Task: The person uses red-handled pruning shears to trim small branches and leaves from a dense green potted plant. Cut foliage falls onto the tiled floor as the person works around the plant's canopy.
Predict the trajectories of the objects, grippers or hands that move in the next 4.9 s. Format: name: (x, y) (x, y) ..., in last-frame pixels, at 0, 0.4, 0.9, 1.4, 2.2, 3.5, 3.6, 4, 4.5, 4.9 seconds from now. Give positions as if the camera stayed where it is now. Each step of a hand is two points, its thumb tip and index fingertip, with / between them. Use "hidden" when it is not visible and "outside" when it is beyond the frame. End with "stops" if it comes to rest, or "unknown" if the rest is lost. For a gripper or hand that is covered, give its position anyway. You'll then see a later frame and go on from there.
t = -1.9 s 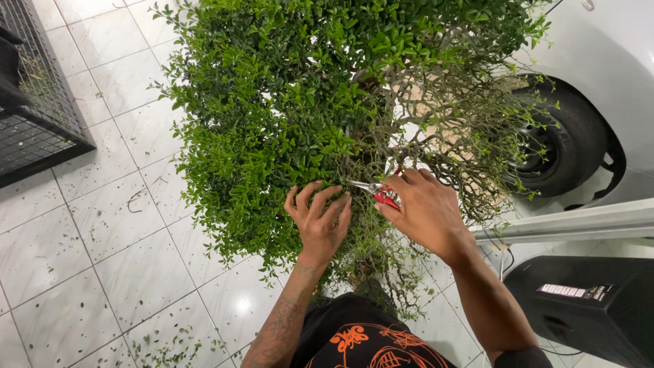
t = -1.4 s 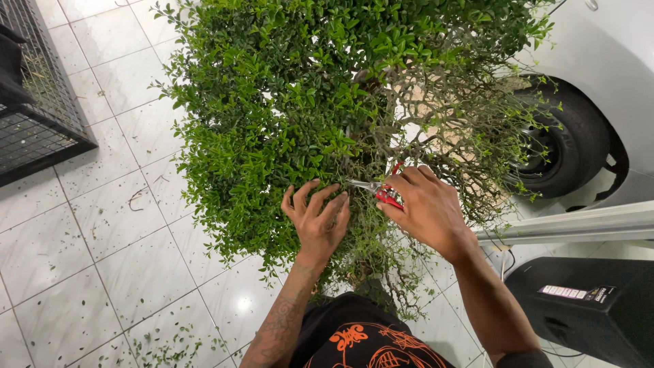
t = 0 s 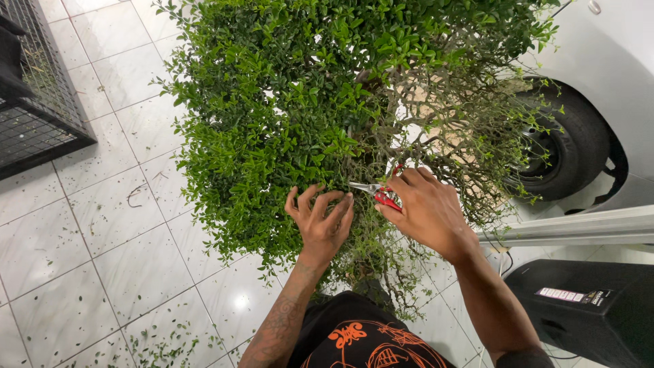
red-handled pruning shears: (381, 192) (383, 193) (376, 190) (374, 189) (411, 196) (428, 221) (427, 223) (424, 227) stops
left hand: (350, 201)/(352, 199) (347, 200)/(349, 198) (347, 200)/(350, 197) (348, 200)/(349, 198) (340, 200)/(343, 191) (335, 180)/(332, 178) (332, 181)/(328, 181) (355, 183)/(338, 189) (346, 177)/(347, 184) (361, 181)/(353, 174)
right hand: (380, 202)/(387, 187) (383, 206)/(389, 189) (374, 202)/(378, 186) (373, 201)/(375, 184) (410, 211)/(415, 187) (424, 235)/(430, 211) (424, 237)/(429, 213) (421, 242)/(425, 218) (424, 245)/(428, 222) (424, 246)/(429, 220)

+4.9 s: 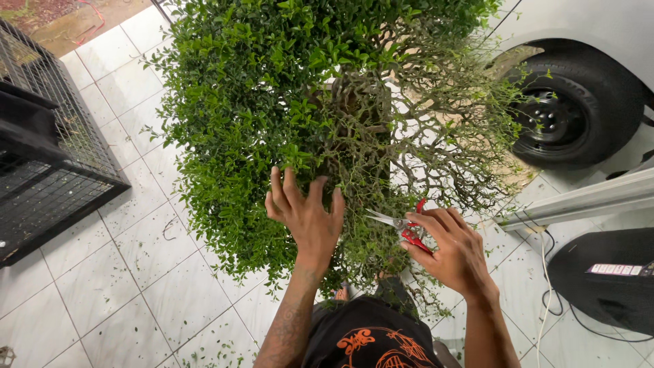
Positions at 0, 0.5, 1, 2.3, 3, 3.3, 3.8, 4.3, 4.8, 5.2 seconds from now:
red-handled pruning shears: (406, 227) (412, 227) (413, 227) (422, 236) (362, 271) (345, 259) (328, 236) (339, 243) (335, 230) (337, 226)
left hand: (333, 189)/(323, 183) (332, 189)/(325, 187) (326, 181)/(324, 183) (274, 205)/(285, 218) (322, 193)/(315, 176) (314, 191)/(310, 180) (295, 185)/(291, 182) (303, 191)/(303, 186) (300, 191)/(306, 185) (292, 191)/(295, 188)
right hand: (406, 242)/(405, 216) (411, 241)/(411, 218) (413, 242)/(412, 217) (415, 252)/(427, 226) (375, 269)/(348, 270) (359, 254)/(331, 259) (341, 230)/(317, 236) (335, 257)/(347, 233) (327, 240)/(343, 222) (327, 235)/(343, 216)

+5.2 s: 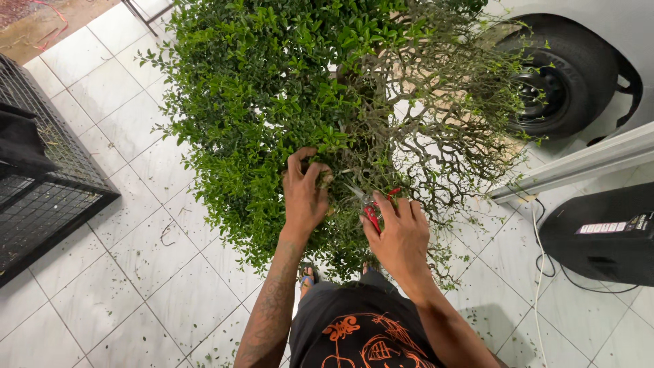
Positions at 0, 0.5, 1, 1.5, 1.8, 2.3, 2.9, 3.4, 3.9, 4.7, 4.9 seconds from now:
red-handled pruning shears: (371, 206) (376, 204) (373, 200) (376, 199) (369, 194) (365, 190) (363, 189) (366, 195) (365, 193) (372, 200) (373, 199)
left hand: (322, 177)/(327, 172) (335, 172)/(332, 172) (339, 176)/(333, 163) (336, 170)/(333, 171) (329, 170)/(330, 171) (326, 166)/(327, 164) (321, 169)/(326, 160) (326, 176)/(328, 173) (326, 174)/(327, 173) (334, 171)/(327, 173) (334, 171)/(337, 168)
right hand: (362, 215)/(376, 196) (367, 213)/(380, 193) (365, 212)/(376, 191) (365, 209)/(378, 188) (361, 204)/(371, 186) (352, 200)/(366, 180) (351, 201)/(368, 179) (355, 207)/(370, 185) (355, 207)/(369, 184) (360, 212)/(375, 189) (362, 211)/(376, 190)

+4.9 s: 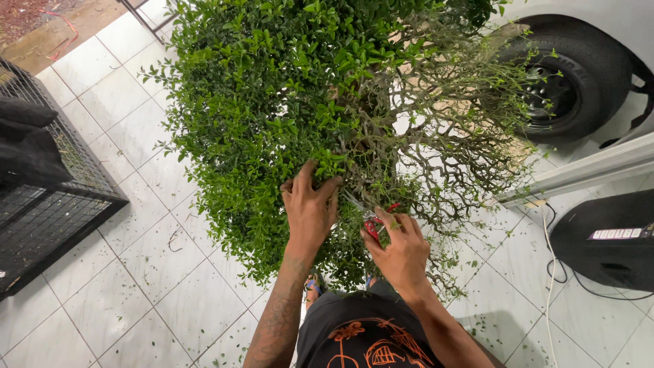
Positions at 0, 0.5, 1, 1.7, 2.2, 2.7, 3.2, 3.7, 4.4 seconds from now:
red-handled pruning shears: (373, 218) (374, 218) (376, 219) (397, 214) (367, 198) (363, 199) (364, 199) (368, 195) (365, 192)
left hand: (333, 189)/(337, 186) (331, 187)/(334, 186) (332, 185)/(330, 187) (342, 178)/(313, 170) (311, 177)/(306, 164) (320, 188)/(309, 162) (323, 188)/(306, 161) (318, 187)/(299, 162) (315, 185)/(296, 160)
right hand: (362, 230)/(376, 208) (362, 230)/(379, 208) (363, 231)/(380, 209) (389, 230)/(404, 203) (360, 209)/(370, 188) (360, 212)/(364, 192) (363, 211)/(363, 193) (368, 206)/(370, 189) (366, 203)/(363, 184)

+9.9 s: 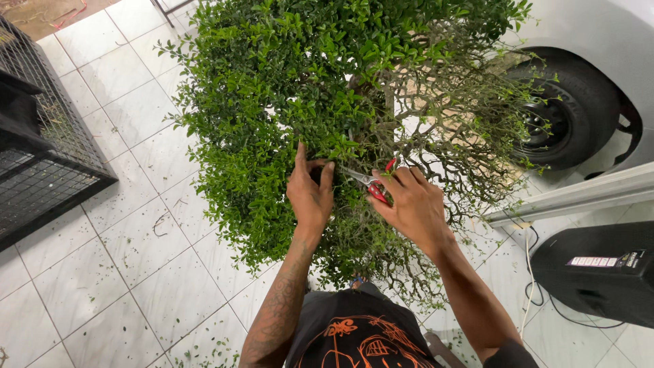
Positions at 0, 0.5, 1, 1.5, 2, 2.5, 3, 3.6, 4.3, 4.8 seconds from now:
right hand: (370, 196)/(376, 175) (367, 195)/(374, 174) (369, 196)/(371, 175) (364, 193)/(366, 173) (366, 192)/(367, 176) (365, 191)/(372, 171) (365, 191)/(368, 170) (361, 187)/(366, 166) stops

